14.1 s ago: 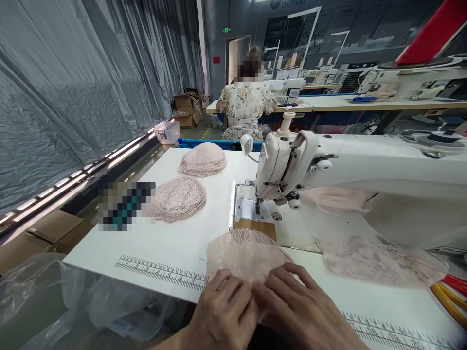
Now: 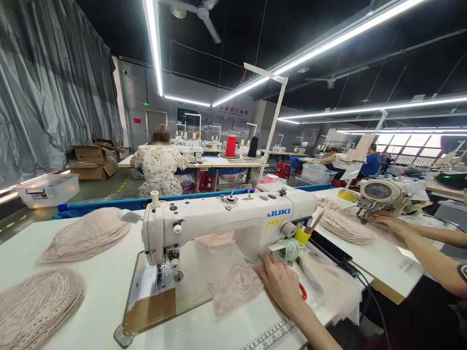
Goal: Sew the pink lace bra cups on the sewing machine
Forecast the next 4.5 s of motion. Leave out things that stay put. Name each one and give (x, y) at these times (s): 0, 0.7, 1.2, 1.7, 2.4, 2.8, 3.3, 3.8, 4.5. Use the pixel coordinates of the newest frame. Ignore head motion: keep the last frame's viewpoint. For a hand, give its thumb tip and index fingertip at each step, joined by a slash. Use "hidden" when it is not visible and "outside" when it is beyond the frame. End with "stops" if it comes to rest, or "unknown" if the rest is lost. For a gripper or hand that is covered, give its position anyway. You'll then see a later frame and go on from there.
pink lace bra cup: (237, 287) outside outside outside outside outside hidden hidden hidden
right hand: (258, 266)/(260, 262) outside outside outside outside outside outside unknown

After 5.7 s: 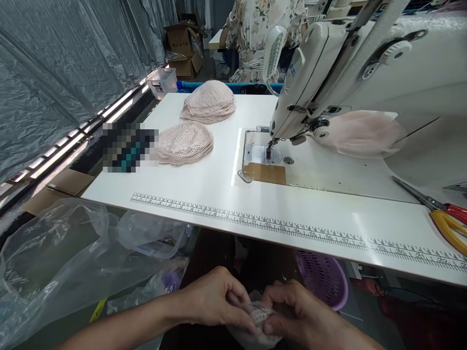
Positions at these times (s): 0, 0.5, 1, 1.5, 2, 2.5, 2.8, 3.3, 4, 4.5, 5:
pink lace bra cup: (258, 322) (256, 325) (255, 323) (256, 316) (255, 319) (260, 319) (256, 321) (255, 324) (251, 326) stops
pink lace bra cup: (261, 325) (259, 329) (259, 327) (259, 318) (259, 321) (263, 324) (259, 325) (258, 327) (253, 329) stops
left hand: (263, 340)/(254, 325) (257, 333)/(250, 324) (244, 334)/(252, 313) (238, 314)/(244, 311) (235, 324)/(246, 313) (244, 343)/(250, 322) (242, 341)/(250, 323) (252, 348)/(251, 326) (255, 345)/(241, 335) (252, 341)/(236, 337) (253, 345)/(248, 330)
right hand: (263, 326)/(267, 330) (259, 315)/(267, 327) (273, 309)/(286, 325) (277, 297)/(286, 319) (279, 299)/(288, 318) (270, 308)/(282, 330) (267, 308)/(278, 327) (266, 337)/(274, 336) (263, 336)/(263, 335) (258, 332)/(259, 332) (256, 329)/(258, 339)

